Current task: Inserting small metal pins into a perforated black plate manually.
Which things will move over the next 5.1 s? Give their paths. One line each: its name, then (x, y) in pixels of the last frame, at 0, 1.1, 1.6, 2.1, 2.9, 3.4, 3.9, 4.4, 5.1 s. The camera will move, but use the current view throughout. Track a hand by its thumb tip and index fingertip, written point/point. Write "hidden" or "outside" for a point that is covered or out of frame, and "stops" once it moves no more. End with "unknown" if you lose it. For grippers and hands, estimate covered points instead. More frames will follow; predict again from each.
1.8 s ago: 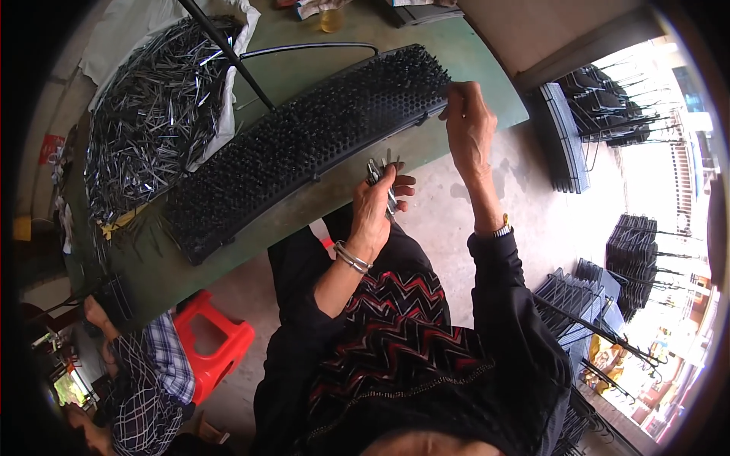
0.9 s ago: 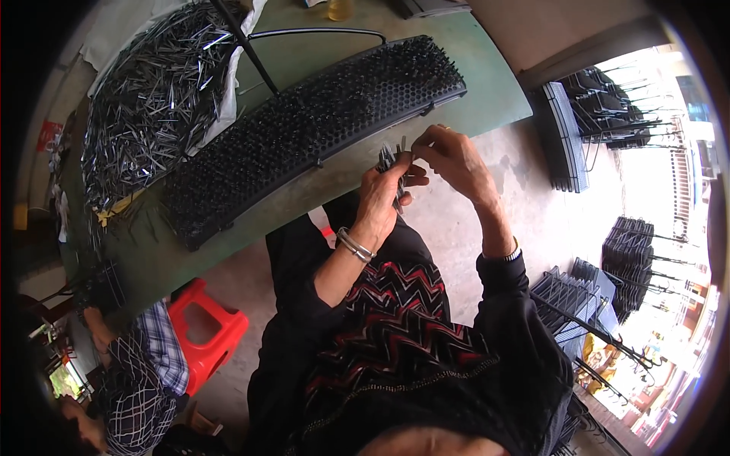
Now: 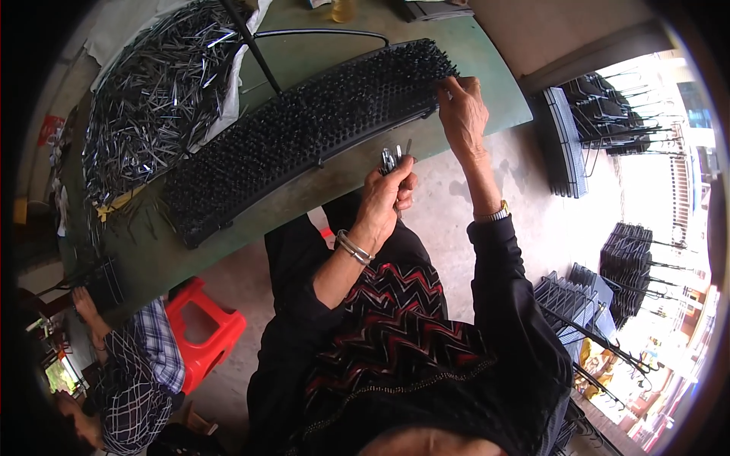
left hand: (410, 157)/(409, 169) (408, 155)/(419, 161) (408, 155)/(420, 164) (399, 152)/(410, 155) (407, 156)/(416, 163) (400, 154)/(413, 161) (406, 155)/(424, 168) stops
right hand: (441, 87)/(445, 83) (461, 83)/(463, 83) (445, 91)/(452, 87) (445, 103)/(443, 102) (412, 144)/(411, 142) (446, 94)/(443, 95) (446, 78)/(450, 76) (434, 82)/(436, 80) (457, 99)/(454, 95)

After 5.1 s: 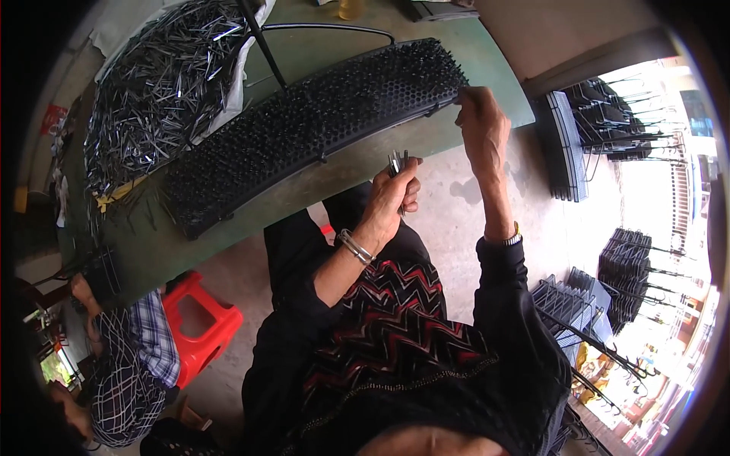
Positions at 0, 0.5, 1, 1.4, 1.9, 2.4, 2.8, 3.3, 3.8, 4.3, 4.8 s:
left hand: (415, 158)/(425, 170) (415, 158)/(428, 166) (418, 161)/(428, 172) (412, 154)/(422, 165) (410, 162)/(409, 178) (404, 158)/(419, 163) (408, 158)/(421, 162) (400, 153)/(413, 158) (406, 156)/(417, 162) (406, 158)/(417, 162) (400, 156)/(413, 162)
right hand: (462, 98)/(459, 94) (445, 89)/(446, 81) (420, 155)/(418, 155) (423, 139)/(422, 145) (434, 67)/(431, 65) (413, 71)/(415, 66) (420, 84)/(423, 75) (438, 101)/(435, 100) (436, 72)/(435, 68) (421, 109)/(422, 103) (448, 98)/(445, 96)

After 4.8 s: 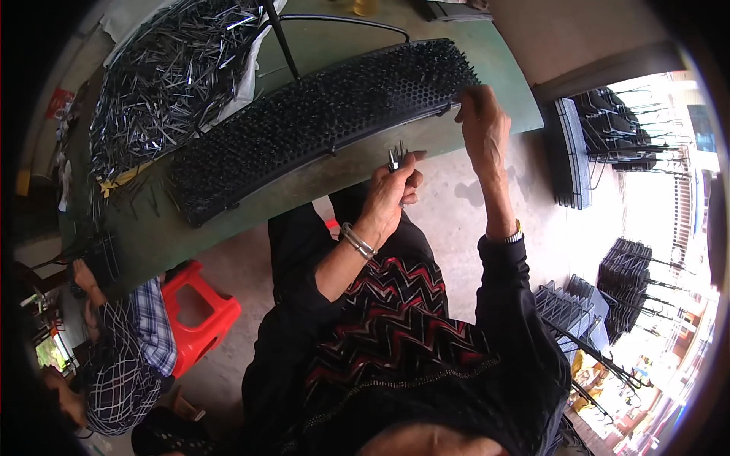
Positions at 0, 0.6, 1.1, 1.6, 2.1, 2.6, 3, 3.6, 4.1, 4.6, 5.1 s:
left hand: (413, 154)/(425, 161) (419, 158)/(430, 165) (421, 156)/(431, 160) (422, 163)/(433, 169) (423, 162)/(435, 176) (423, 166)/(421, 177) (416, 165)/(428, 170) (417, 162)/(428, 170) (417, 162)/(424, 169) (411, 159)/(421, 165) (407, 155)/(421, 160)
right hand: (462, 100)/(460, 97) (452, 80)/(453, 76) (430, 149)/(428, 148) (435, 156)/(426, 153) (434, 148)/(431, 150) (477, 87)/(476, 84) (474, 85)/(473, 83) (469, 81)/(470, 81) (458, 85)/(459, 81) (447, 109)/(447, 101) (420, 153)/(415, 152)

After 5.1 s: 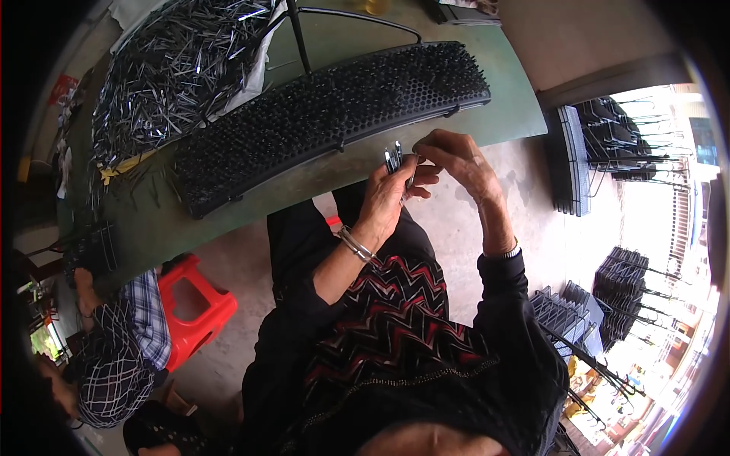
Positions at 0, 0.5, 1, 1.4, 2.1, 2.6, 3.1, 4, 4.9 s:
right hand: (426, 152)/(420, 151) (422, 153)/(416, 151) (419, 152)/(417, 155) (420, 150)/(419, 154) (458, 102)/(457, 98) (447, 70)/(451, 69) (447, 70)/(450, 69) (433, 67)/(437, 63) (434, 87)/(438, 80)

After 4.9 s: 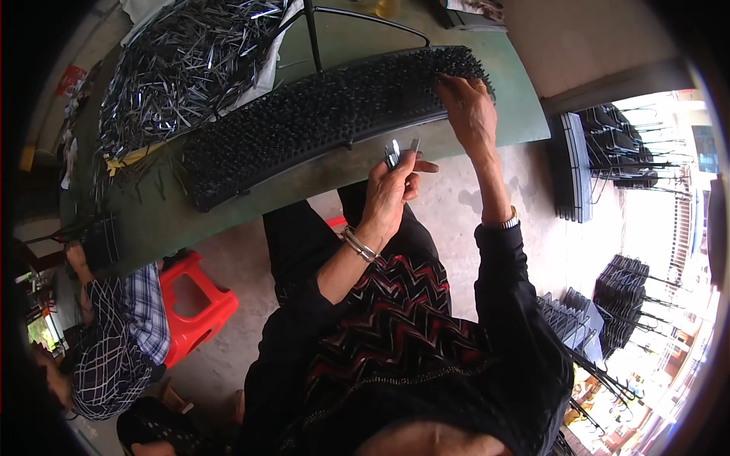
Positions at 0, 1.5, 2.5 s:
right hand: (441, 89)/(444, 83) (444, 70)/(444, 68) (437, 69)/(436, 66)

